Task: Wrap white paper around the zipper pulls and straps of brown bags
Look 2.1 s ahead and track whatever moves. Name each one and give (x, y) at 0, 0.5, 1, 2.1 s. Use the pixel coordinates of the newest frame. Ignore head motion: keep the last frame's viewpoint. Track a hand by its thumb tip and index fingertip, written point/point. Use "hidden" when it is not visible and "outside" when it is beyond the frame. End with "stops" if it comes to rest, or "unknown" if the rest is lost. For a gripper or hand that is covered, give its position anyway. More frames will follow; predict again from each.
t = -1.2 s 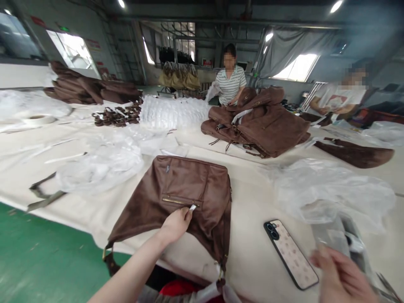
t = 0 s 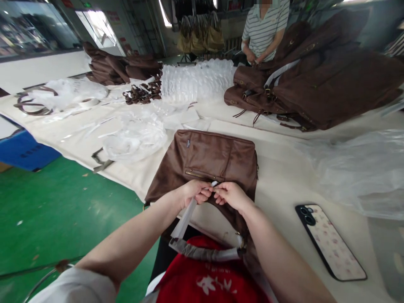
long white paper strip: (187, 215) (194, 228) (214, 190) (195, 232)
left hand: (214, 187)/(209, 192) (218, 193)/(211, 203) (208, 199)/(210, 199) (212, 197)/(207, 201)

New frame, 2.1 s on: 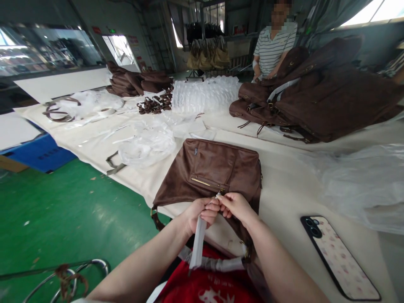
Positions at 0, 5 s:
brown leather bag: (338, 105) (313, 109)
right hand: (216, 196)/(218, 205) (286, 115)/(276, 117)

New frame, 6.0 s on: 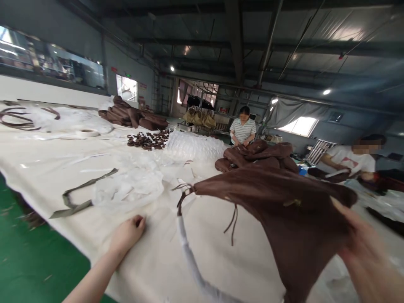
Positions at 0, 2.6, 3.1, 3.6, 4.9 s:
brown leather bag: (294, 219) hidden hidden (224, 255) (227, 239)
left hand: (144, 218)/(143, 225) (132, 194)/(129, 192) (135, 181)/(129, 184) unknown

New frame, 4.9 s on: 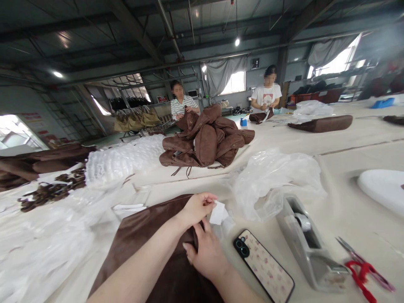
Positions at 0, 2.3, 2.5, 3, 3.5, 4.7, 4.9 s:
brown leather bag: (155, 248) (143, 268) stops
bunch of white paper pieces: (218, 214) (219, 222) stops
small white paper piece: hidden (196, 267) (197, 269) (205, 278) (206, 282) (219, 285) (222, 281)
red-handled scissors: (361, 268) hidden outside outside outside outside outside
left hand: (215, 206)/(217, 201) (190, 273)/(192, 282) (193, 274)/(194, 285) (201, 283)/(199, 296) (203, 286)/(201, 296) (218, 288)/(212, 299) (222, 284)/(217, 292)

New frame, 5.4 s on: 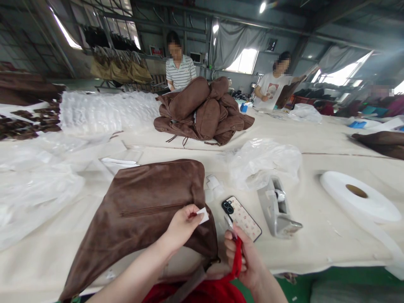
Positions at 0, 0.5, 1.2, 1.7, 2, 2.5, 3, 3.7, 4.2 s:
small white paper piece: (203, 215) (171, 206) (170, 219) (173, 214) (175, 214) (158, 215) (170, 210) stops
red-handled scissors: (237, 246) (317, 232) (301, 226) stops
left hand: (206, 216)/(201, 220) (175, 207)/(173, 210) (177, 217)/(172, 218) (178, 213)/(178, 216) (176, 214)/(176, 216) (161, 215)/(162, 218) (167, 216)/(171, 214) (169, 214)/(174, 213) (169, 213)/(173, 213)
right hand: (235, 226)/(231, 241) (317, 208)/(323, 213) (190, 214)/(190, 212) (179, 214)/(184, 218) (182, 212)/(184, 218) (185, 216)/(185, 217) (175, 216)/(176, 221) (179, 216)/(174, 223) (174, 213)/(174, 216)

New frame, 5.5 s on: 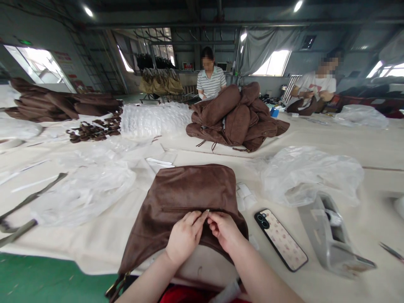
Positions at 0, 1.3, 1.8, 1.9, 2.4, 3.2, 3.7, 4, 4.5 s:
small white paper piece: (207, 212) (206, 213) (206, 214) (206, 214) (204, 215) (205, 218) (201, 223) (198, 223) (201, 220)
piece of clear tape: hidden (346, 247) (361, 274) (359, 281) (205, 217) hidden hidden hidden hidden
left hand: (201, 223)/(209, 213) (207, 219)/(205, 216) unknown
right hand: (207, 213)/(209, 217) (359, 249)/(352, 250) (366, 276)/(365, 283) (363, 277)/(365, 285) (205, 215)/(207, 220) (200, 221)/(203, 225) (204, 224)/(205, 229) (201, 225)/(203, 230) (201, 222)/(203, 231)

